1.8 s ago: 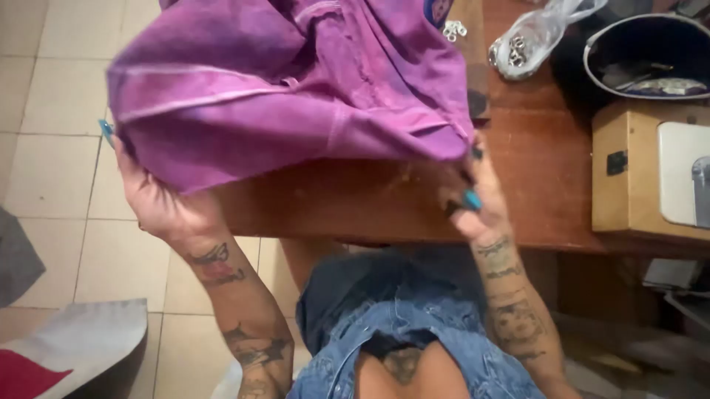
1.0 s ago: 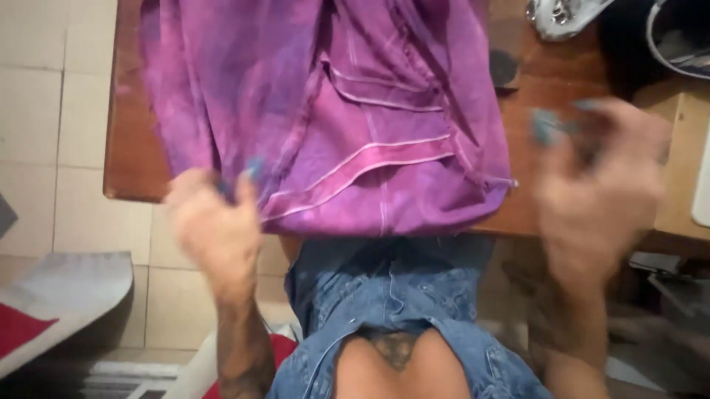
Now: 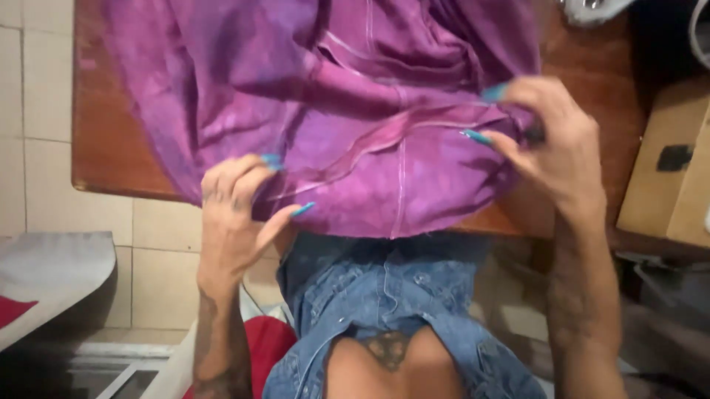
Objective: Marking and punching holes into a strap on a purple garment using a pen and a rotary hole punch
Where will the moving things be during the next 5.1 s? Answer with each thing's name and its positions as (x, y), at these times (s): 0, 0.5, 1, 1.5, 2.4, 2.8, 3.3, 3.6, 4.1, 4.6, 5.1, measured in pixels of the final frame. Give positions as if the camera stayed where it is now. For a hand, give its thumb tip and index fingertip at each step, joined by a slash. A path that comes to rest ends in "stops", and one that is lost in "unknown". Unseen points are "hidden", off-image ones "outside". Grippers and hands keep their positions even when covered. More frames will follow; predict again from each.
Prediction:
purple tie-dye garment: (327, 111) (329, 120) (317, 118) (313, 126) (309, 120) (297, 99) (299, 112) (297, 123) (298, 123) (300, 125) (301, 117)
black marker pen: (535, 133) (520, 117) hidden hidden hidden hidden hidden hidden hidden hidden hidden
left hand: (299, 206)/(270, 170) (293, 198)/(274, 183) (245, 202)/(220, 201) (233, 231)/(219, 191) (214, 224)/(222, 173) (218, 192)/(222, 176) (216, 214)/(200, 195) (215, 205)/(218, 182) (205, 208)/(210, 186) (197, 205)/(196, 190) (225, 222)/(229, 199)
right hand: (477, 136)/(503, 98) (495, 149)/(489, 138) (466, 151)/(454, 100) (476, 179)/(456, 125) (491, 187)/(461, 123) (478, 181)/(456, 121) (482, 144)/(493, 121) (481, 142)/(466, 121) (478, 136)/(453, 120) (494, 142)/(460, 126) (472, 181)/(454, 130)

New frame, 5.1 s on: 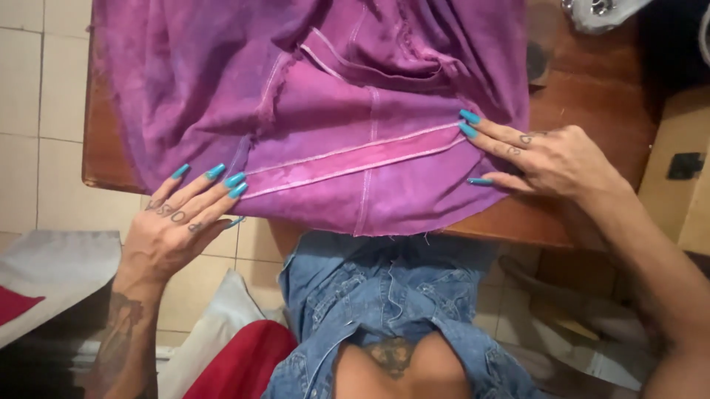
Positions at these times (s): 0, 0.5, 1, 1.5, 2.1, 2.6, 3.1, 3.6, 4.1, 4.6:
purple tie-dye garment: (313, 113) (317, 108) (316, 99) (325, 87) (324, 89) (322, 102) (328, 81) (316, 75) (311, 53) (312, 63)
black marker pen: hidden hidden hidden hidden hidden hidden hidden (536, 115) (520, 128) (511, 124)
left hand: (235, 215)/(239, 192) (233, 217)/(232, 194) (440, 140)/(437, 113) (407, 148)/(394, 138) (298, 169)/(278, 145) (233, 200)/(245, 179) (347, 199)/(351, 168) (446, 172)/(459, 132) (436, 154)/(445, 123) (433, 151)/(442, 121)
right hand: (482, 182)/(465, 130) (503, 169)/(487, 126) (492, 180)/(480, 144) (498, 177)/(489, 142) (509, 171)/(511, 131) (485, 178)/(472, 132) outside/(693, 190) (607, 112)/(531, 107) (509, 116)/(514, 116) (501, 109)/(503, 115)

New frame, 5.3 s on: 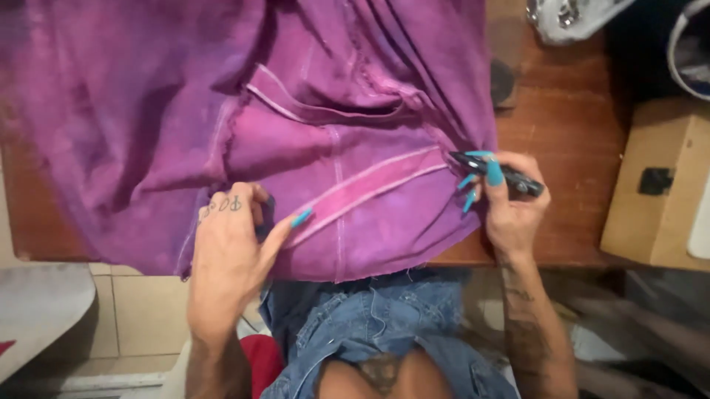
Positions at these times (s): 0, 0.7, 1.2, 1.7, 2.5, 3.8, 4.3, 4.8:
purple tie-dye garment: (257, 137) (258, 149) (260, 155) (261, 162) (262, 162) (270, 144) stops
black marker pen: (497, 173) (458, 189) (445, 191) (451, 189) (460, 185) (481, 164) (478, 161) (472, 161)
left hand: (297, 217)/(266, 205) (251, 226)/(233, 243) (233, 232)/(212, 244) (220, 244)/(191, 241) (187, 270)/(216, 240) (198, 255)/(216, 241) (201, 248)/(218, 239) (199, 247)/(218, 239)
right hand: (490, 165)/(491, 159) (442, 200)/(431, 186) (426, 225)/(415, 182) (429, 227)/(420, 181) (440, 222)/(433, 180) (479, 150)/(476, 156) (474, 147)/(472, 157) (465, 150)/(464, 157)

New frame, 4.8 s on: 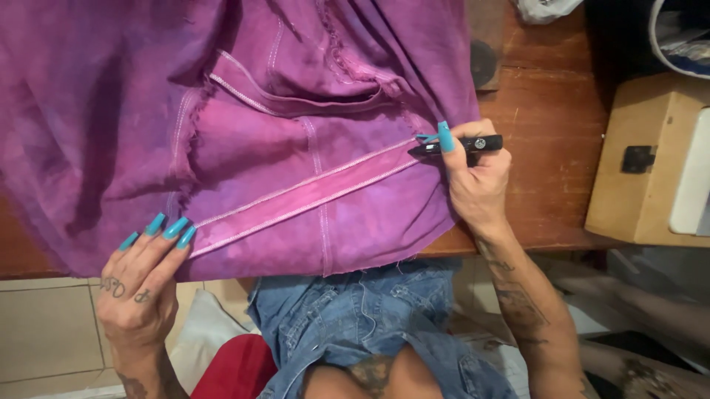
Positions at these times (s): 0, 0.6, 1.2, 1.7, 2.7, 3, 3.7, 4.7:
purple tie-dye garment: (244, 137) (236, 139) (239, 143) (242, 143) (231, 140) (244, 131) (246, 122) (244, 121)
black marker pen: (456, 145) (506, 144) (441, 170) (433, 165) (444, 185) (402, 208) (401, 202) (400, 192)
right hand: (448, 133)/(447, 141) (511, 127)/(507, 132) (438, 167)/(446, 163) (429, 158)/(436, 158) (442, 185)/(452, 176) (395, 212)/(409, 204) (396, 209)/(407, 199) (399, 194)/(409, 184)

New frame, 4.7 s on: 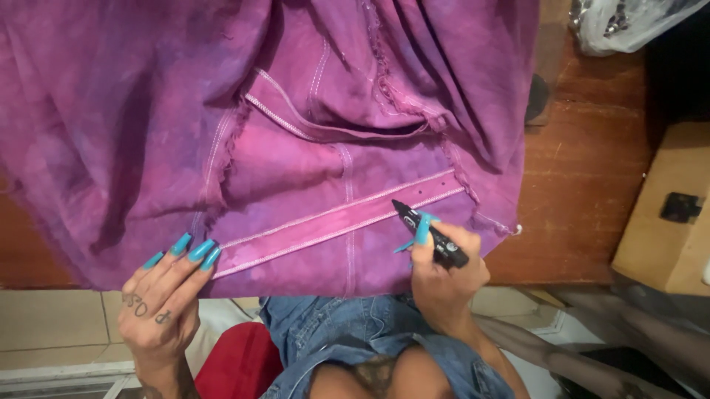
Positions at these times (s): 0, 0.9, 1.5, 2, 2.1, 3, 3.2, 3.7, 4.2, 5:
purple tie-dye garment: (272, 146) (268, 153) (267, 150) (265, 154) (266, 158) (272, 153) (273, 153) (271, 156) (263, 156) (264, 158)
black marker pen: (429, 234) (395, 248) (394, 244) (379, 280) (372, 268) (360, 254) (357, 257) (357, 273) (332, 264) (339, 253)
left hand: (190, 271)/(211, 267) (184, 274)/(209, 265) (183, 274)/(208, 265) (183, 278)/(206, 264) (180, 279)/(204, 264) (183, 273)/(204, 264) (176, 276)/(204, 262) (176, 279)/(196, 262) (172, 279)/(194, 263) (174, 278)/(191, 265)
right hand: (428, 235)/(439, 227) (388, 254)/(403, 243) (386, 248)/(398, 239) (372, 288)/(387, 276) (365, 277)/(380, 265) (352, 257)/(363, 251) (348, 265)/(362, 254) (352, 275)/(375, 265) (324, 270)/(340, 258) (331, 259)/(340, 249)

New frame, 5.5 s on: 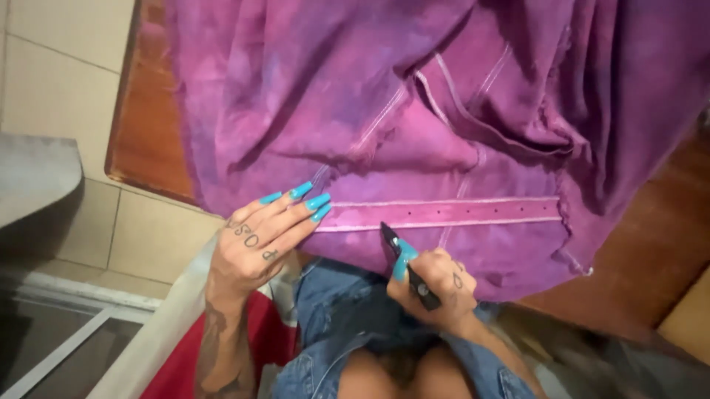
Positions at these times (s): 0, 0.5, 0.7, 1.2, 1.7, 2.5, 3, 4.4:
purple tie-dye garment: (422, 142) (422, 140) (424, 139) (426, 136) (429, 142) (412, 141) (415, 139) (435, 170)
black marker pen: (408, 265) (406, 259) (406, 258) (402, 257) (395, 277) (371, 258) (368, 257) (439, 251)
left hand: (286, 233)/(317, 220) (287, 233)/(317, 218) (288, 234)/(317, 219) (289, 232)/(319, 219) (283, 240)/(314, 224) (283, 240)/(304, 225) (281, 238)/(306, 224) (280, 257)/(281, 244)
right hand: (402, 266)/(417, 263) (399, 262)/(411, 255) (396, 260)/(409, 254) (392, 257)/(404, 255) (385, 287)/(402, 273) (362, 260)/(373, 257) (358, 259)/(370, 258) (423, 256)/(405, 241)

